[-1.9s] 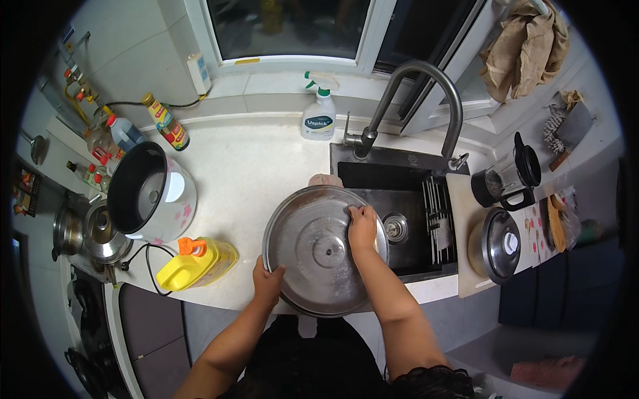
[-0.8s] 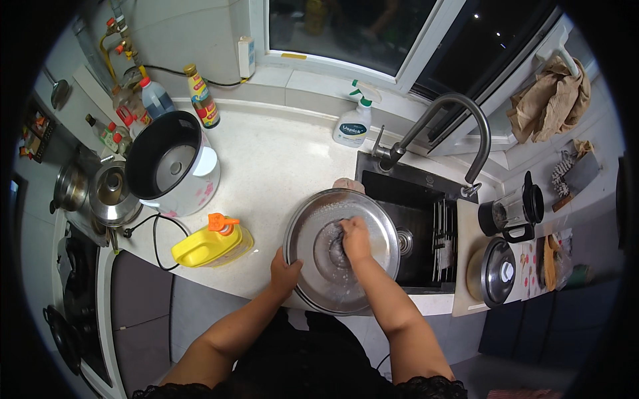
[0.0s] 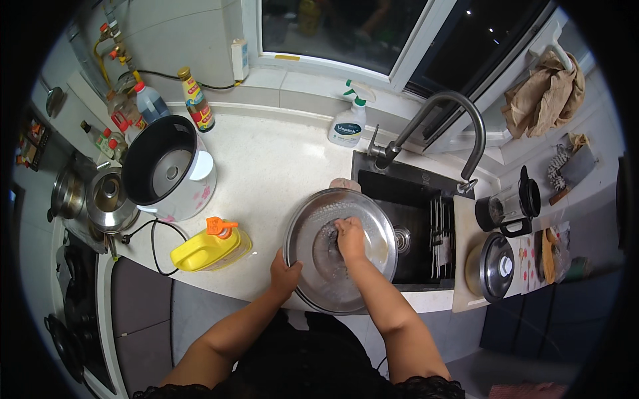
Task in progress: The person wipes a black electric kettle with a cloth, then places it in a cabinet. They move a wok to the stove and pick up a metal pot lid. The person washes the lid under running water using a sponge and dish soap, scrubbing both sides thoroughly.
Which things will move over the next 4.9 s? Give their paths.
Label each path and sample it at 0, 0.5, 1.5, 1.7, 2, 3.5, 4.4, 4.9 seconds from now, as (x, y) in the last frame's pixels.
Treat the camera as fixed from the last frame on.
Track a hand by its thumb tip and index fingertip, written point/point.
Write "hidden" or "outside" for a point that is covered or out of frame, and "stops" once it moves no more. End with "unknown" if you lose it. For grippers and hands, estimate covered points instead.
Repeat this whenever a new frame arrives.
steel wool scrubber: (335, 228) (334, 225) (305, 238) (302, 238) (318, 217) (310, 221) (306, 230) (302, 240)
right hand: (341, 225)/(341, 223) (341, 220)/(342, 220) (307, 241)/(305, 234) (305, 248)/(303, 239) (319, 224)/(319, 213) (315, 227)/(309, 223) (315, 231)/(306, 227) (312, 239)/(304, 237)

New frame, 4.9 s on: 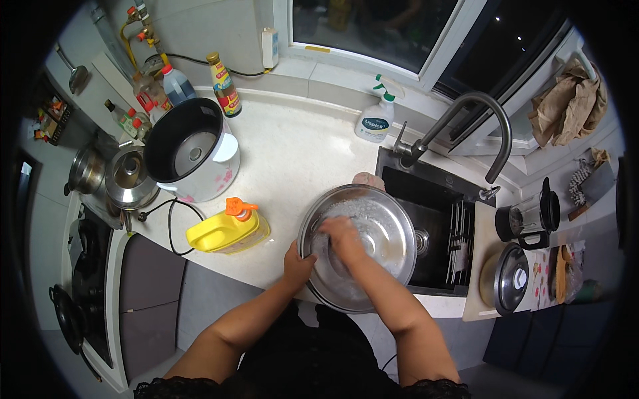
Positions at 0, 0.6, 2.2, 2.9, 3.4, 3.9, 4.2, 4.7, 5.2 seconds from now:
steel wool scrubber: (323, 230) hidden (320, 249) (326, 280) (334, 283) (348, 288) (334, 283) (345, 289) (349, 292)
left hand: (315, 256)/(310, 242) (318, 255)/(312, 241) (314, 253)/(310, 242) (301, 236)/(309, 241) (300, 238)/(308, 245) (314, 247)/(321, 247) (313, 251)/(323, 251) (316, 260)/(323, 258) (315, 261)/(319, 260)
right hand: (332, 231)/(324, 228) (333, 204)/(325, 200) (327, 246)/(319, 243) (332, 288)/(322, 285) (333, 292)/(328, 287) (344, 301)/(340, 295) (333, 292)/(329, 286) (342, 297)/(343, 292) (345, 301)/(349, 296)

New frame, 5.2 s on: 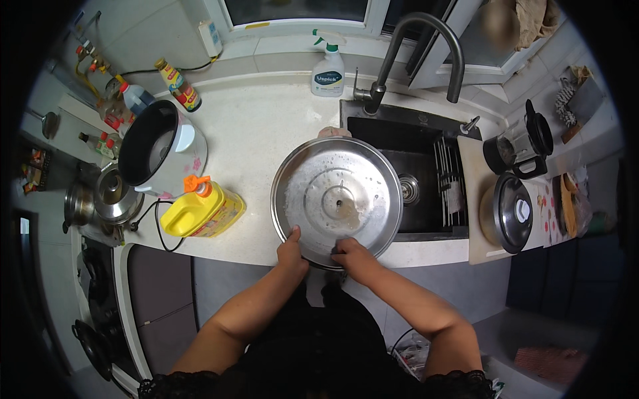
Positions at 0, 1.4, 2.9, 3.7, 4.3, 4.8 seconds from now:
steel wool scrubber: (336, 251) (322, 237) (336, 226) (345, 230) (368, 233) (379, 227)
left hand: (297, 226)/(303, 225) (298, 226)/(304, 226) (286, 199)/(286, 197) (302, 224)/(309, 221) (307, 219)/(313, 220) (307, 222)/(313, 222)
right hand: (334, 261)/(337, 256) (320, 248)/(324, 242) (336, 236)/(333, 231) (349, 239)/(341, 233) (370, 239)/(367, 236) (378, 232)/(379, 230)

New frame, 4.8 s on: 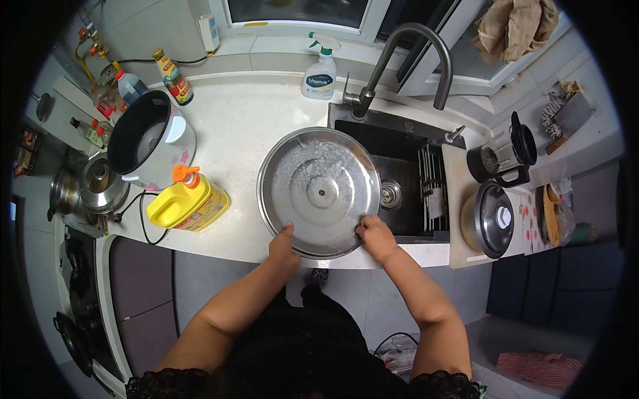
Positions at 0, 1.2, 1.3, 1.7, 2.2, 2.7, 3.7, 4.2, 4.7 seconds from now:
steel wool scrubber: (360, 228) (333, 239) (348, 229) (331, 238) (341, 229) (345, 208) (312, 218) (303, 219) (306, 194)
right hand: (359, 234)/(361, 231) (337, 243)/(335, 243) (350, 237)/(348, 237) (337, 244)/(329, 241) (346, 237)/(340, 234) (349, 215)/(343, 213) (321, 225)/(313, 222) (311, 224)/(304, 222) (314, 201)/(308, 199)

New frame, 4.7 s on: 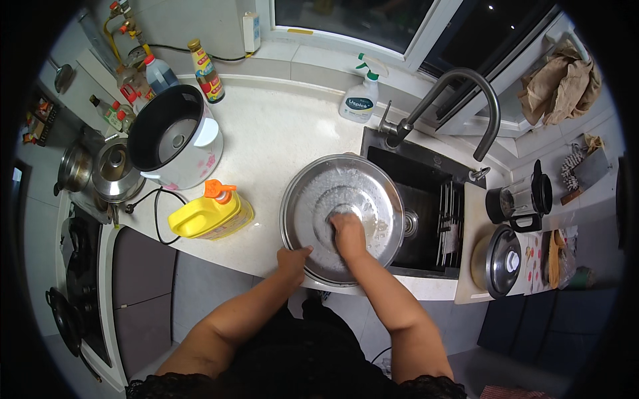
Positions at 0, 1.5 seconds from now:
steel wool scrubber: (332, 217) (354, 227)
right hand: (339, 226)/(333, 223) (358, 233)/(351, 228)

